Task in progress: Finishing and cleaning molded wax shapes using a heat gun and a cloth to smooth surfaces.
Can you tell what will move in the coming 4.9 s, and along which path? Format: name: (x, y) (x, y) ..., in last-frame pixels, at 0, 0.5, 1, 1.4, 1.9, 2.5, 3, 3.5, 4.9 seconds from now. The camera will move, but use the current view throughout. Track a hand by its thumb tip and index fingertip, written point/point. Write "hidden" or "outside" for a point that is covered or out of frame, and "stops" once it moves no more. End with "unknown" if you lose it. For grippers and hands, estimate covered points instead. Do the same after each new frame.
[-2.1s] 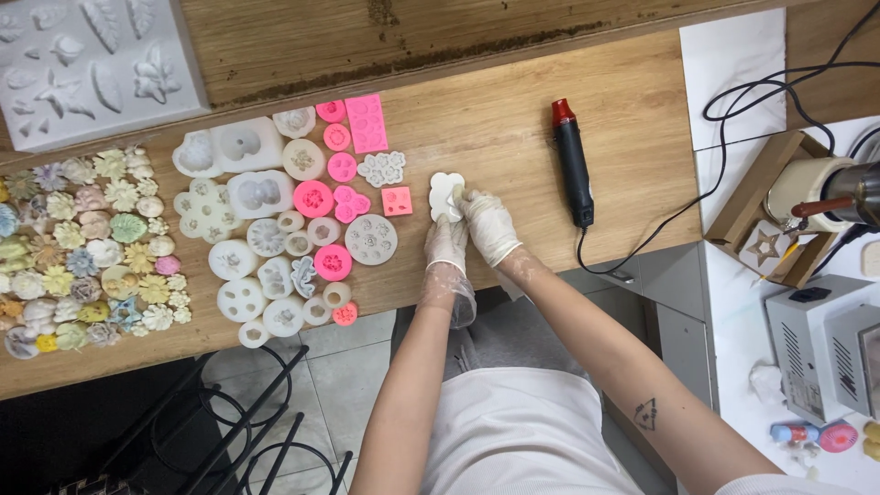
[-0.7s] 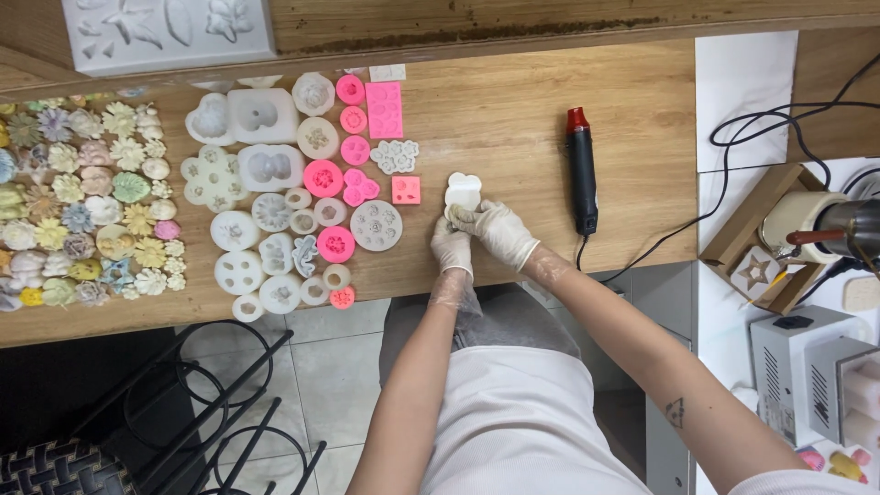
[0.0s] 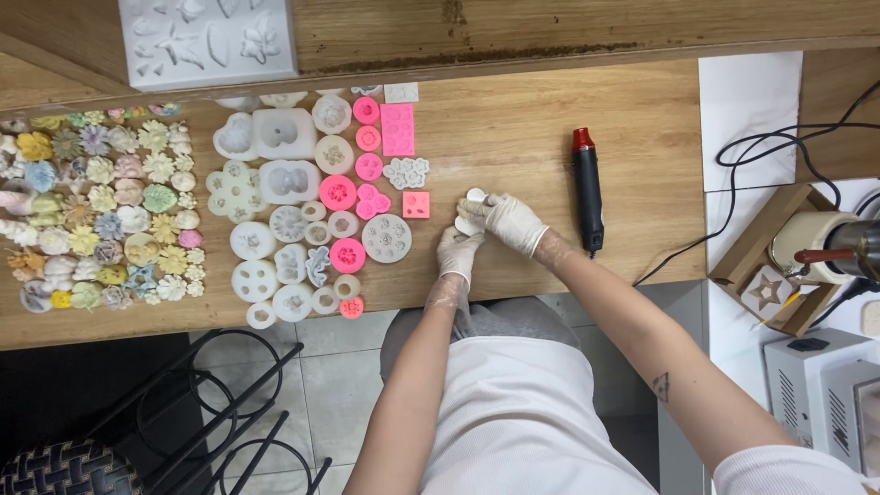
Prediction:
left hand: (482, 232)/(472, 227) (469, 216)/(469, 225) (463, 210)/(465, 224) (462, 209)/(464, 223) (463, 208)/(464, 218) (446, 200)/(468, 215) (451, 207)/(468, 215) (455, 212)/(462, 222) (465, 214)/(460, 214)
right hand: (479, 222)/(457, 209) (502, 197)/(482, 179) (515, 219)/(494, 202) (501, 234)/(486, 216) (471, 218)/(468, 204) (496, 228)/(482, 210) (499, 211)/(486, 192) (469, 237)/(466, 223) (499, 230)/(488, 211)

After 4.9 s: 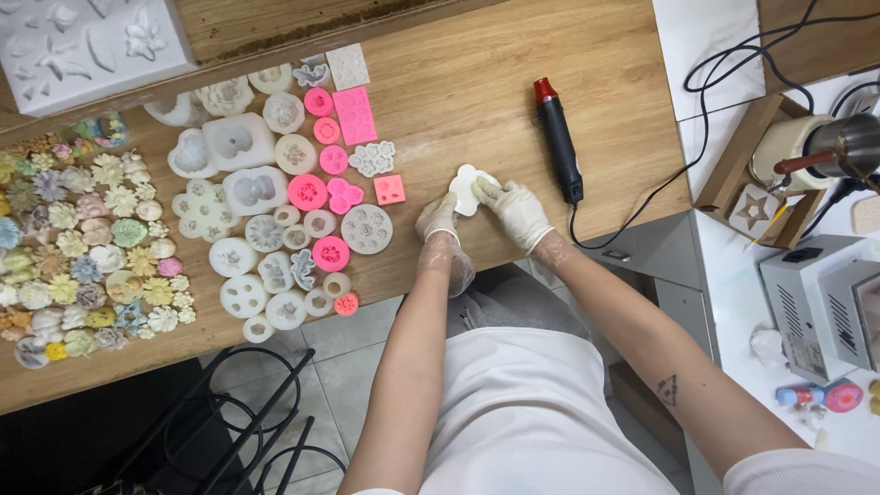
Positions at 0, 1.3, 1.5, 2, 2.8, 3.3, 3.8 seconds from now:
white multi-cavity silicone flower mold: (470, 188) (436, 213) (439, 216) (450, 208) stops
black heat gun with red nozzle: (558, 140) (558, 140) (557, 141) (591, 134) (709, 202) (639, 237) (569, 232)
left hand: (453, 192)/(448, 193) (444, 222)/(405, 201) (442, 226)/(424, 211) (446, 229)/(407, 208) (470, 221)/(454, 223) (544, 208)/(550, 212) (500, 228)/(509, 226)
right hand: (490, 199)/(475, 182) (551, 172)/(579, 146) (555, 158)/(592, 126) (572, 170)/(573, 160) (627, 245)/(629, 196) (625, 276)/(610, 224) (573, 255)/(559, 207)

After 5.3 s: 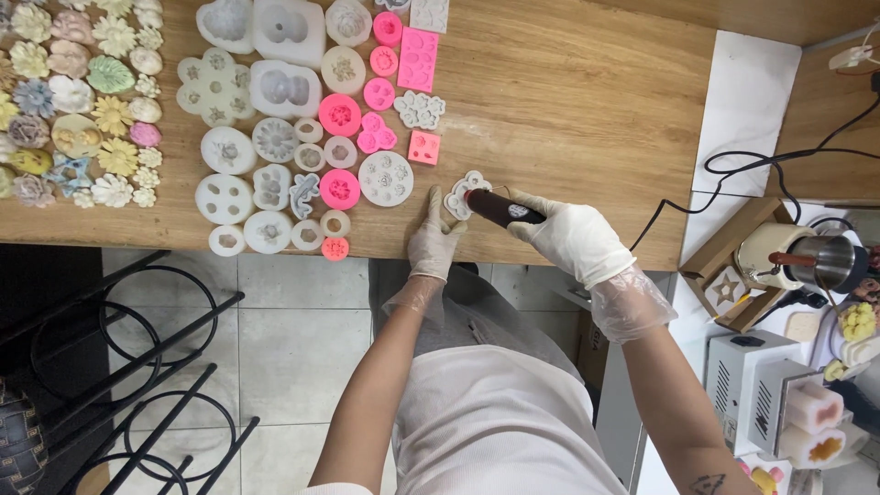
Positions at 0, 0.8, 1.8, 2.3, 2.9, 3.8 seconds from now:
black heat gun with red nozzle: (506, 212) (496, 211) (463, 206) (464, 213) (456, 210) (463, 206)
left hand: (463, 230)/(432, 187) (461, 229)/(424, 186) (453, 235)/(407, 195) (456, 233)/(410, 193) (443, 234)/(397, 200) (446, 240)/(397, 203)
right hand: (511, 231)/(518, 196) (502, 226)/(507, 195) (461, 222)/(463, 192) (467, 227)/(471, 204) (462, 221)/(464, 198) (471, 214)/(480, 184)

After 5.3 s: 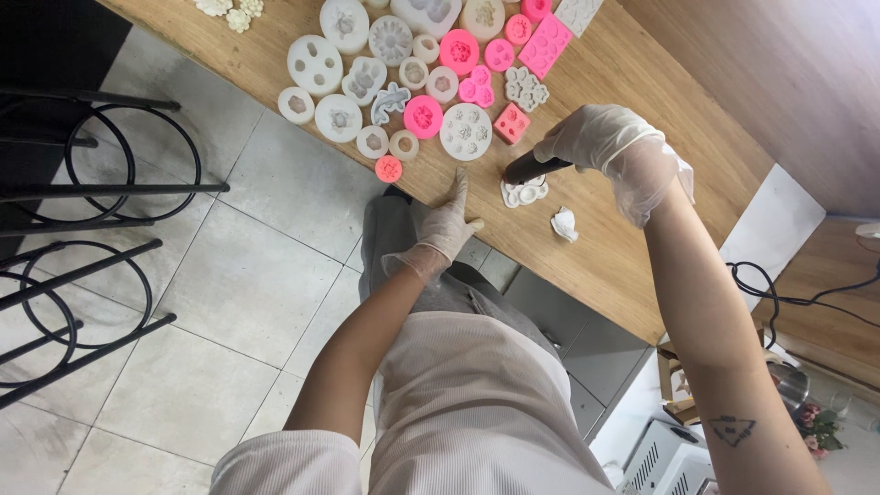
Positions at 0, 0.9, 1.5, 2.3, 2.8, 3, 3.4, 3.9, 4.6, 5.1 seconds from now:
black heat gun with red nozzle: (538, 162) (539, 163) (538, 178) (552, 184) (560, 197) (566, 179) (567, 186) (574, 187) (583, 190) (591, 181)
right hand: (539, 153)/(561, 157) (542, 152)/(574, 163) (544, 174)/(557, 157) (556, 208)/(561, 178) (564, 207)/(567, 183) (567, 199)/(578, 174) (569, 200)/(577, 178) (575, 201)/(582, 180) (584, 202)/(593, 181) (588, 191)/(598, 174)

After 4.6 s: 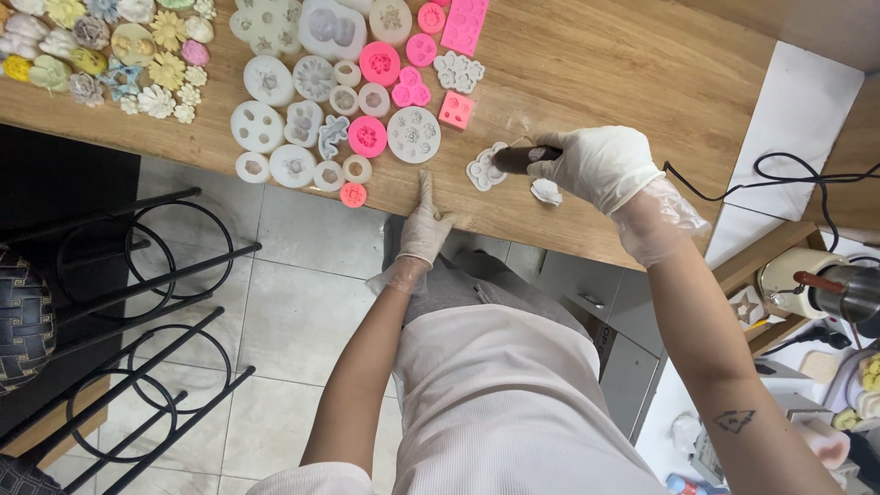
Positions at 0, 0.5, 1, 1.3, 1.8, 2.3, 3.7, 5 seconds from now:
black heat gun with red nozzle: (528, 158) (534, 146) (542, 167) (534, 182) (557, 166) (548, 166) (557, 138) (610, 166)
right hand: (529, 172)/(538, 144) (530, 159)/(542, 135) (541, 172)/(554, 154) (539, 186)/(551, 168) (555, 177)/(574, 160) (553, 169)/(568, 154) (559, 140)/(571, 131) (613, 201)/(638, 195)

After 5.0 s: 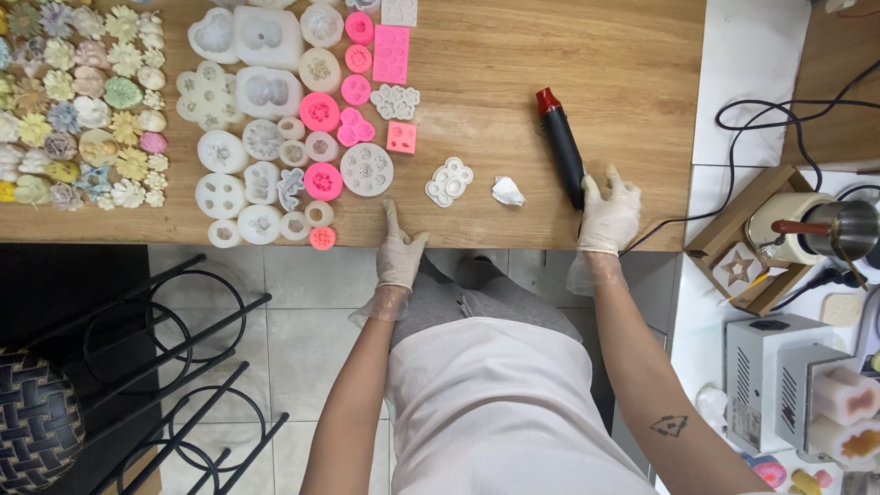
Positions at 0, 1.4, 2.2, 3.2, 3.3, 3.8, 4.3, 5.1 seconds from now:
white multi-cavity silicone flower mold: (448, 182) (448, 182) (448, 182) (456, 182) (459, 187) (497, 189) (515, 183) (516, 188)
crumpled white wiping cloth: (507, 191) (436, 187) (430, 181) (558, 213) (560, 211) (566, 198) (539, 205) (576, 228)
left hand: (426, 239)/(382, 200) (435, 232)/(393, 197) (435, 230)/(393, 197) (464, 197)/(433, 174) (467, 205)/(439, 180) (463, 152)/(497, 119) (480, 140)/(514, 112) (468, 133)/(514, 100)
right hand: (577, 182)/(601, 170) (443, 189)/(445, 184) (432, 184)/(440, 179) (564, 206)/(549, 200) (565, 205)/(550, 197) (559, 187)/(563, 167) (510, 210)/(511, 189) (545, 219)/(558, 203)

